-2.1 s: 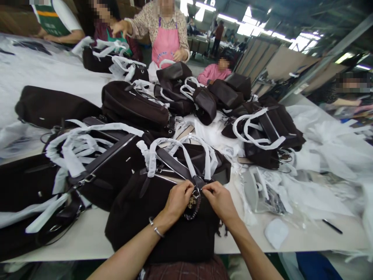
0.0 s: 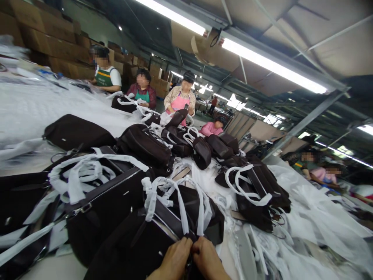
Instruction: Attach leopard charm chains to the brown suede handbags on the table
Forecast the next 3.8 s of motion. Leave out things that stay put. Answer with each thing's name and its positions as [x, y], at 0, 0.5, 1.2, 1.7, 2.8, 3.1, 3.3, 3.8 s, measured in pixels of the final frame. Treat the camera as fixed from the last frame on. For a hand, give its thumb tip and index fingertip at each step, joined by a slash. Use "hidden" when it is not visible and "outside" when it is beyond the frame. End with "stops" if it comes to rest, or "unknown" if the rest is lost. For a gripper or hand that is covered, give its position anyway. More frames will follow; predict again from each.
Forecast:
brown suede handbag with wrapped handles: [146, 249] [139, 274] outside [148, 273] stops
leopard charm chain: hidden outside [190, 264] hidden [185, 258] [187, 257] [189, 253] [189, 258]
left hand: [184, 257]/[191, 251] [183, 254]/[188, 253] [196, 244]/[197, 245] [209, 230]/[203, 236] [192, 226]/[191, 234] [193, 229]/[192, 239] [191, 230]/[192, 241] [194, 232]/[189, 245]
right hand: [199, 257]/[189, 255] [197, 255]/[189, 259] [203, 240]/[201, 244] [211, 214]/[208, 221] [200, 227]/[197, 228] [195, 229]/[193, 230] [193, 231]/[192, 233] [196, 234]/[195, 243]

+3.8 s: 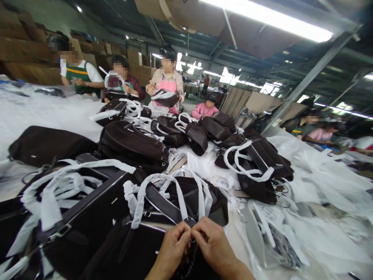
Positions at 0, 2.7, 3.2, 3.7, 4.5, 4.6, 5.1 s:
brown suede handbag with wrapped handles: [133, 143] [133, 143] [134, 145] [154, 144] outside outside outside
leopard charm chain: hidden [157, 155] hidden hidden hidden hidden [193, 234]

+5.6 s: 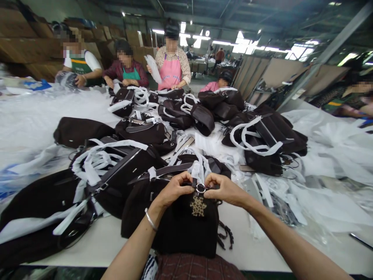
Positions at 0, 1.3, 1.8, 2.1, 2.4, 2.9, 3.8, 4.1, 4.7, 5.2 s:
brown suede handbag with wrapped handles: [170, 214] [169, 206] [169, 207] [169, 207] [169, 207] [169, 207] [169, 207] [172, 208] stops
leopard charm chain: [198, 205] [180, 191] [191, 193] [191, 193] [191, 193] [191, 193] [191, 193] [198, 190] [193, 198] [196, 197]
left hand: [195, 190]/[193, 184] [198, 195]/[192, 181] [255, 223]/[263, 215] [245, 220]/[247, 220] [247, 208]/[250, 210] [234, 207]/[234, 221] [204, 208]/[205, 206] [201, 193]/[200, 185] [199, 188]/[199, 187] [196, 191]/[199, 186]
right hand: [206, 193]/[206, 188] [255, 234]/[256, 235] [250, 208]/[248, 210] [259, 228]/[262, 229] [296, 254]/[297, 256] [242, 230]/[245, 233] [207, 215]/[205, 216] [213, 198]/[212, 201] [209, 193]/[207, 200] [205, 190]/[205, 197]

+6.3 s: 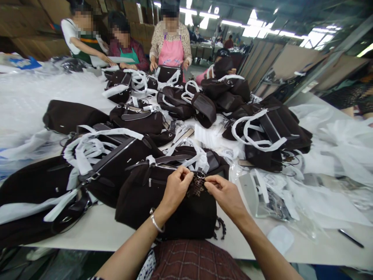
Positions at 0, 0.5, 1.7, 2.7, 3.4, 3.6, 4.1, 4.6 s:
leopard charm chain: [196, 186] [193, 184] [189, 189] [193, 189] [196, 184] [199, 186] [201, 193] [203, 186]
left hand: [193, 174]/[191, 180] [191, 174]/[192, 180] [195, 180]/[195, 181] [185, 168]/[186, 174] [190, 175]/[195, 168] [196, 178]/[202, 167] [200, 180]/[199, 170] [203, 179]/[204, 182]
right hand: [207, 183]/[204, 182] [203, 184]/[201, 185] [200, 181]/[198, 185] [204, 178]/[202, 178] [202, 176]/[201, 176] [203, 179]/[201, 178] [204, 180]/[202, 182] [207, 178]/[206, 180]

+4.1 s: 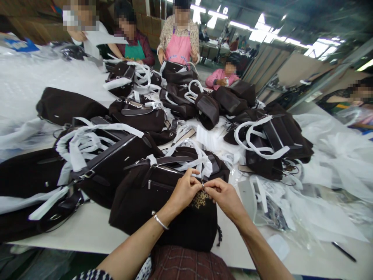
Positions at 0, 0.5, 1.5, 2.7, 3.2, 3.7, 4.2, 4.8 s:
brown suede handbag with wrapped handles: [163, 207] [162, 205] [162, 207] [155, 193] [160, 208] stops
leopard charm chain: [201, 199] [204, 192] [202, 190] hidden hidden hidden hidden hidden
left hand: [202, 186]/[201, 175] [205, 185]/[206, 189] [200, 180]/[201, 185] [206, 186]/[211, 186] [217, 188]/[214, 190] [212, 183]/[207, 187] [206, 183]/[205, 188] [205, 182]/[205, 189]

